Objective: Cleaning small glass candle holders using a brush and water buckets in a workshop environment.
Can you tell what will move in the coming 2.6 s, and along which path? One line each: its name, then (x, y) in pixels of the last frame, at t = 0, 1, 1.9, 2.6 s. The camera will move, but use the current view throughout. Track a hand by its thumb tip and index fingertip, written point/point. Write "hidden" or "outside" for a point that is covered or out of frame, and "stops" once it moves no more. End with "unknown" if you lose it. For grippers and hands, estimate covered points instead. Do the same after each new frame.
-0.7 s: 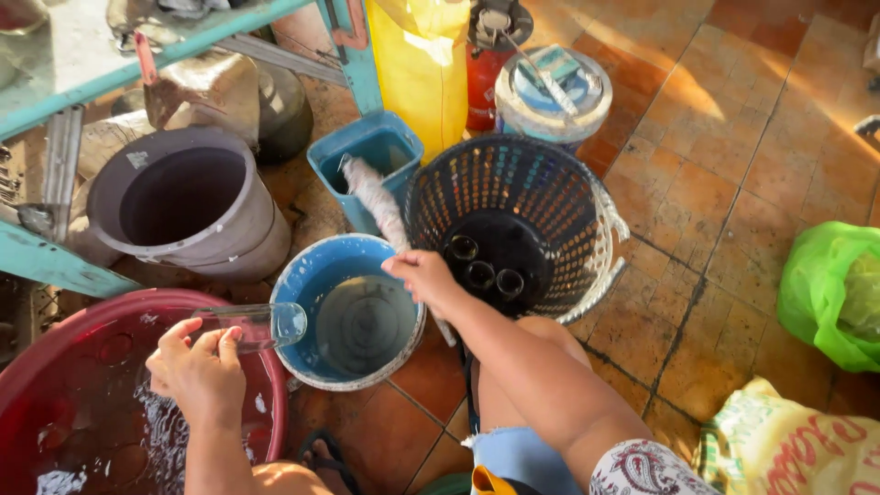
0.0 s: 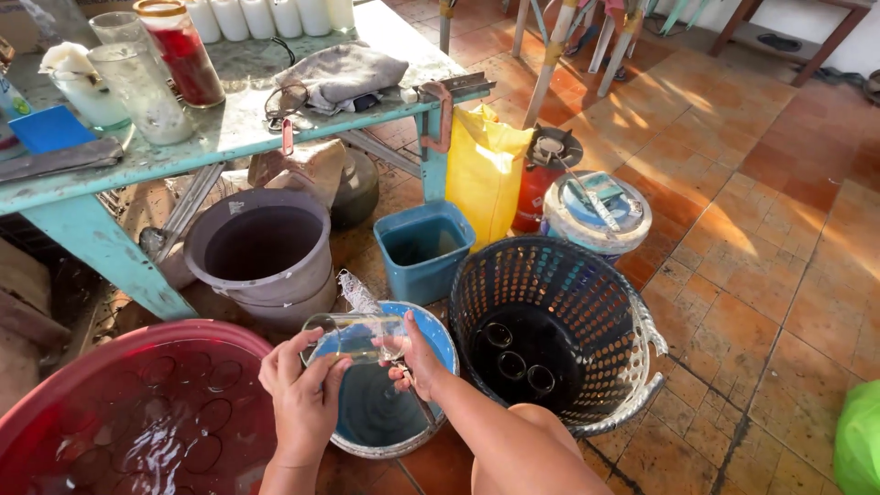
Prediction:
clear glass candle holder: (355, 338) (376, 344) (382, 332) (415, 312)
cloth-wrapped brush with metal handle: (375, 325) (366, 330) (286, 330) (337, 337)
left hand: (346, 362)/(346, 360) (332, 345)/(352, 351) (316, 340)/(316, 343) (322, 377)/(325, 367)
right hand: (411, 311)/(371, 341) (417, 312)/(381, 346) (431, 308)/(398, 337) (439, 304)/(425, 315)

